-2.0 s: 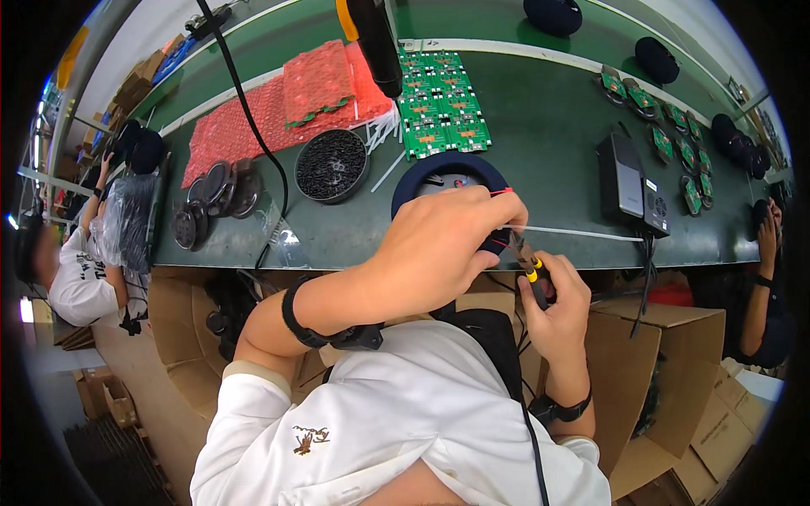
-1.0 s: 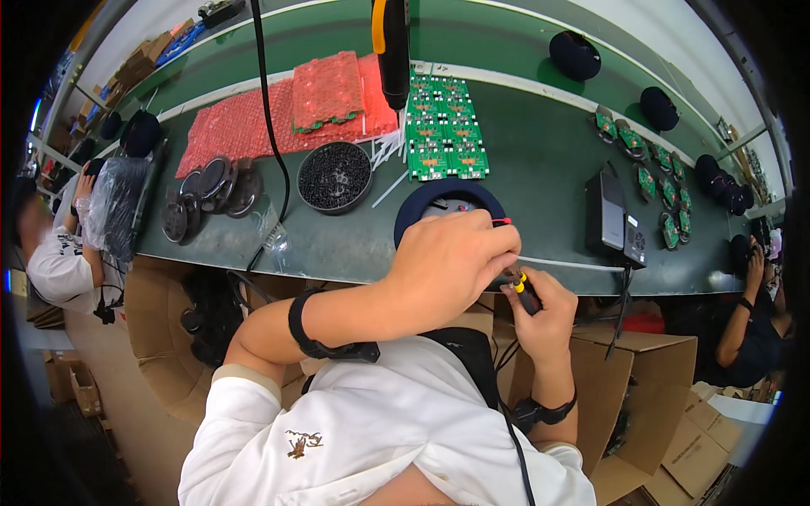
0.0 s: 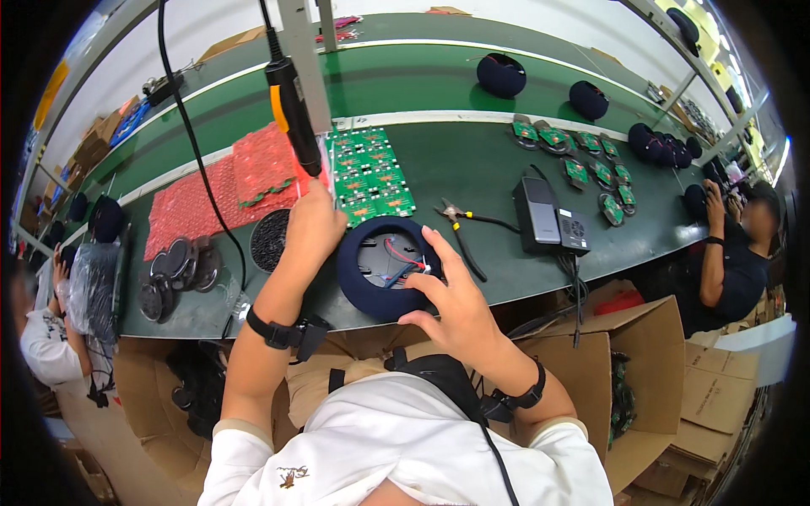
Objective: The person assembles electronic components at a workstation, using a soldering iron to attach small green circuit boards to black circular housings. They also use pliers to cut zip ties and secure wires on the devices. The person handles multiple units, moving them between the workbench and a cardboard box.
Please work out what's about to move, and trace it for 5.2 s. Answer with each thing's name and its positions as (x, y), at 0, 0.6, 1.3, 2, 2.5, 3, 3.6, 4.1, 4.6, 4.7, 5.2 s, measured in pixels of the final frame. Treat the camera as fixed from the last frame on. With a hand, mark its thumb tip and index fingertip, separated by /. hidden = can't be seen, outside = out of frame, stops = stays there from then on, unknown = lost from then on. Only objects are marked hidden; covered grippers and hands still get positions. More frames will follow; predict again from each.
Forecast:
yellow and black cutting pliers: (461, 223) (461, 223) (461, 223) (461, 223) (461, 223) (461, 223) (461, 223) (461, 223) (481, 254) (462, 285) (462, 302)
navy round speaker shell: (387, 267) (577, 185) (652, 183) hidden hidden hidden hidden hidden hidden hidden hidden
green circuit board panel: (368, 176) (368, 176) (368, 176) (368, 176) (368, 176) (366, 155) (411, 140) (393, 211) (386, 229) (387, 229) (390, 219)
left hand: (333, 209)/(321, 201) (343, 212)/(332, 205) (370, 461)/(382, 440) outside/(423, 487) (337, 493)/(338, 478) (305, 292)/(295, 288) (358, 254)/(356, 240) (380, 217)/(375, 197) (361, 229)/(358, 207) (364, 232)/(357, 206) (370, 233)/(363, 208)
right hand: (408, 318)/(413, 282) (572, 227)/(606, 204) (647, 184)/(663, 178) (530, 242)/(525, 225) (387, 250)/(376, 228) (366, 213)/(365, 186) (415, 141)/(430, 121) (475, 224)/(477, 204) (475, 268)/(470, 258) (460, 303)/(456, 283) (458, 319)/(457, 300)

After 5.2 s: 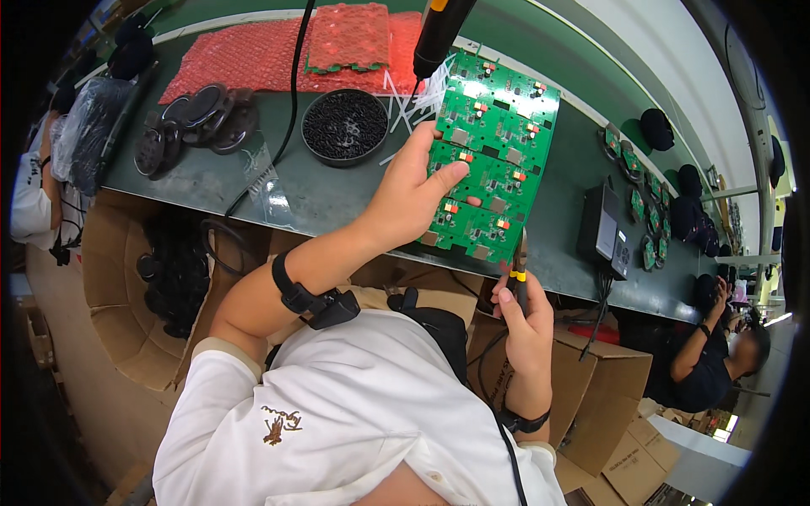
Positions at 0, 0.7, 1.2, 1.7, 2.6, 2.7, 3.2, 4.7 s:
yellow and black cutting pliers: (518, 275) (515, 277) (528, 267) (566, 261) (543, 258) (541, 261) (496, 282) (489, 269)
green circuit board panel: (490, 157) (488, 171) (498, 174) (582, 134) (530, 131) (531, 133) (460, 144) (446, 181)
green circuit board panel section: hidden hidden hidden (462, 197) (266, 58) stops
thin green circuit board edge strip: hidden hidden hidden hidden (558, 216) (555, 221) (489, 262) (474, 281)
left hand: (467, 162)/(465, 132) (467, 157)/(464, 143) (474, 173)/(471, 143) (456, 155)/(446, 143) (241, 17)/(226, 16) (243, 8)/(221, 4) (432, 121)/(432, 121) (410, 157)/(423, 149)
right hand: (503, 289)/(504, 268) (502, 291)/(491, 274) (510, 277)/(503, 265) (555, 270)/(546, 258) (527, 267)/(521, 252) (525, 270)/(519, 255) (475, 297)/(473, 282) (474, 287)/(463, 268)

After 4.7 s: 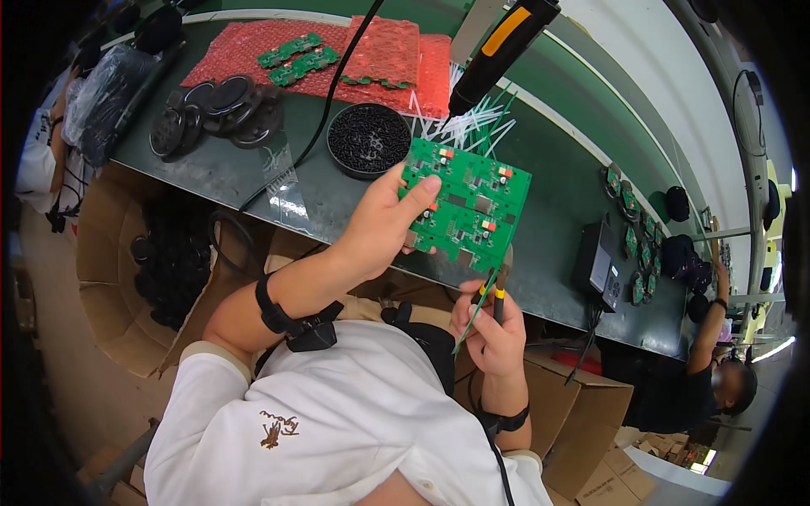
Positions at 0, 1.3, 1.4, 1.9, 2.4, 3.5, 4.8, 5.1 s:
yellow and black cutting pliers: (494, 291) (498, 256) (502, 256) (503, 260) (531, 138) stops
green circuit board panel: (463, 205) (442, 230) (441, 227) (443, 229) (406, 212) hidden hidden hidden
thin green circuit board edge strip: (478, 301) (461, 314) (463, 311) (462, 313) (511, 158) hidden hidden hidden
small green circuit board: hidden hidden hidden hidden hidden (432, 179) (492, 193) (504, 238)
small green circuit board: hidden hidden hidden hidden hidden (384, 169) (446, 141) (446, 141)
left hand: (433, 178)/(443, 171) (415, 206)/(429, 190) (413, 202)/(427, 186) (417, 206)/(431, 187) (375, 192)/(390, 181) (257, 29)/(252, 38) (376, 165)/(374, 134) (236, 98)/(224, 78)
right hand: (477, 307)/(467, 288) (475, 269)/(472, 243) (476, 271)/(475, 244) (481, 270)/(477, 255) (517, 148)/(514, 143) (427, 164)/(423, 163) (499, 180)/(500, 172) (506, 224)/(506, 218)

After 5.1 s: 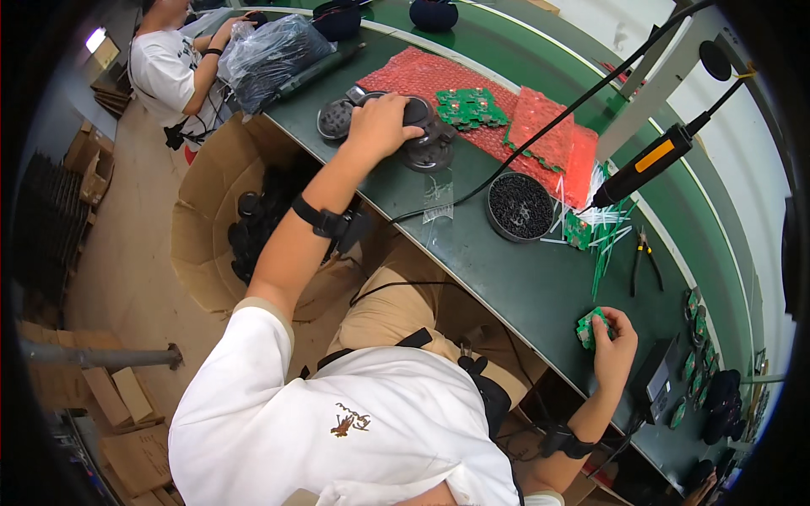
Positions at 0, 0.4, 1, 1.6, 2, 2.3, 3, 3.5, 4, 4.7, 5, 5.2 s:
small green circuit board: (591, 329) (611, 341) (606, 344) (564, 343) (562, 315) (546, 314) (559, 313) hidden hidden (555, 295) (546, 305) (546, 305)
black circular housing: (409, 113) (393, 91) (540, 307) (552, 307) (541, 311) (540, 318) (548, 321) (552, 316) (552, 321) (551, 306) stops
left hand: (411, 122)/(403, 98) (369, 81)/(380, 91) (520, 327)/(533, 286) (541, 344)/(553, 333) (523, 328)/(549, 277) (513, 344)/(550, 301) (537, 332)/(555, 305) (545, 325)/(560, 303) (542, 332)/(557, 313) (539, 311)/(559, 297) (518, 344)/(545, 310) (518, 344)/(543, 313)
right hand: (597, 318)/(598, 313) (620, 343)/(627, 340) (611, 351)/(620, 345) (561, 350)/(583, 342) (550, 339)/(578, 317) (543, 338)/(563, 313) (553, 339)/(566, 323) (556, 330)/(568, 318) (555, 334)/(567, 321) (560, 325)/(567, 306) (550, 335)/(560, 311) (551, 323)/(562, 302)

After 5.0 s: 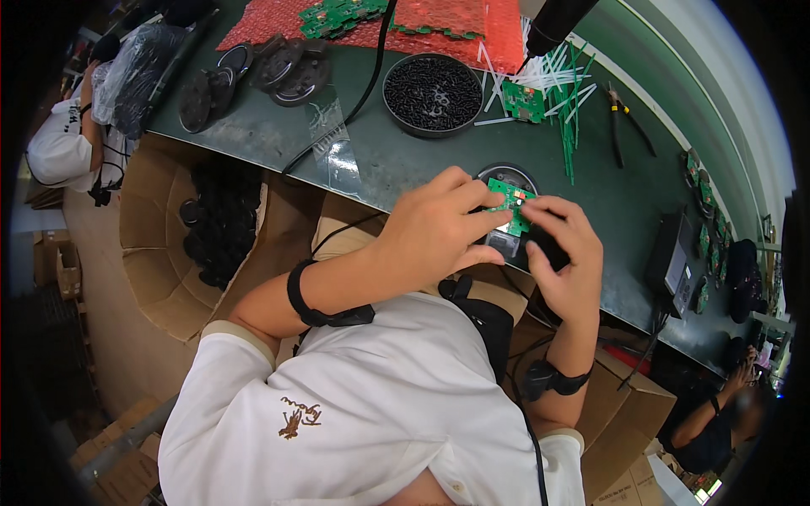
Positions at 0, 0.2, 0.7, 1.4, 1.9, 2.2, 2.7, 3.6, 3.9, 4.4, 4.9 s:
small green circuit board: (509, 207) (509, 206) (507, 208) (507, 208) (507, 208) (507, 208) (510, 209) (510, 207) (510, 208) (507, 209) (599, 151)
black circular housing: (506, 210) (506, 209) (503, 212) (503, 212) (503, 212) (503, 212) (509, 215) (508, 214) (508, 215) (503, 216) (596, 158)
black and orange electric screwdriver: (559, 20) (559, 20) (559, 20) (645, 79) (664, 124) (654, 124) (639, 118) (629, 113) (621, 118) (629, 79) outside
left hand: (488, 265)/(509, 215) (488, 264)/(508, 218) (443, 100)/(447, 88) (463, 103)/(462, 94) (489, 181)/(495, 169) (492, 191)/(499, 174) (493, 201)/(507, 169) (493, 201)/(503, 170) (493, 205)/(501, 171) (488, 253)/(523, 175) (291, 451)/(308, 445)
right hand: (527, 242)/(531, 210) (524, 227)/(531, 197) (581, 121)/(597, 88) (600, 66)/(583, 33) (585, 85)/(598, 56) (576, 92)/(587, 63) (560, 84)/(574, 60) (549, 81)/(565, 74) (523, 96)/(546, 99) (573, 87)/(593, 42) (628, 160)/(621, 156)

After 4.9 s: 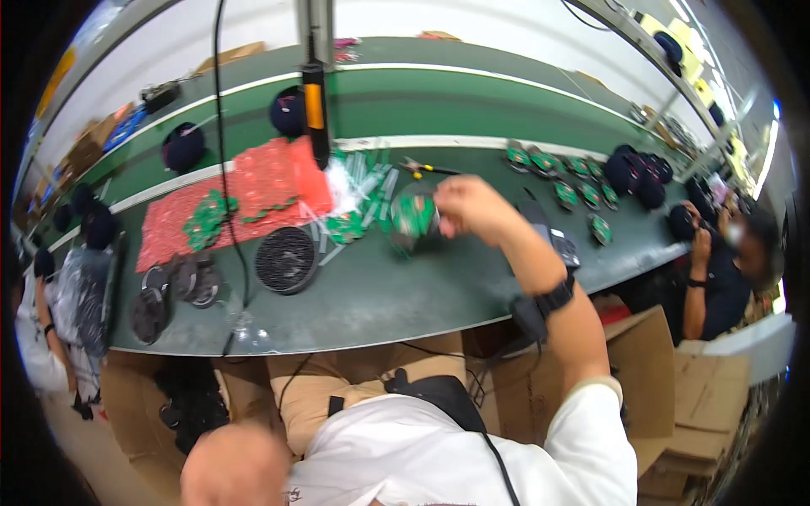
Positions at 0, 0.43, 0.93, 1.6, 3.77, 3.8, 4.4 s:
yellow and black cutting pliers: (424, 170) (424, 170) (424, 170) (424, 170) (450, 294) (444, 296) (429, 284)
small green circuit board: (413, 214) (426, 113) (548, 124) (561, 157) hidden hidden hidden
black circular housing: (413, 221) (427, 118) (549, 128) (561, 160) hidden hidden hidden
navy round speaker shell: (291, 111) (291, 111) (291, 111) (291, 111) (357, 287) stops
left hand: outside/(292, 496) outside outside outside (404, 293)/(398, 253) stops
right hand: (437, 201)/(432, 202) (443, 118)/(439, 119) (563, 134)/(560, 132) (553, 139)/(555, 131) (445, 294)/(444, 275) (439, 302)/(437, 282) (427, 293)/(423, 270)

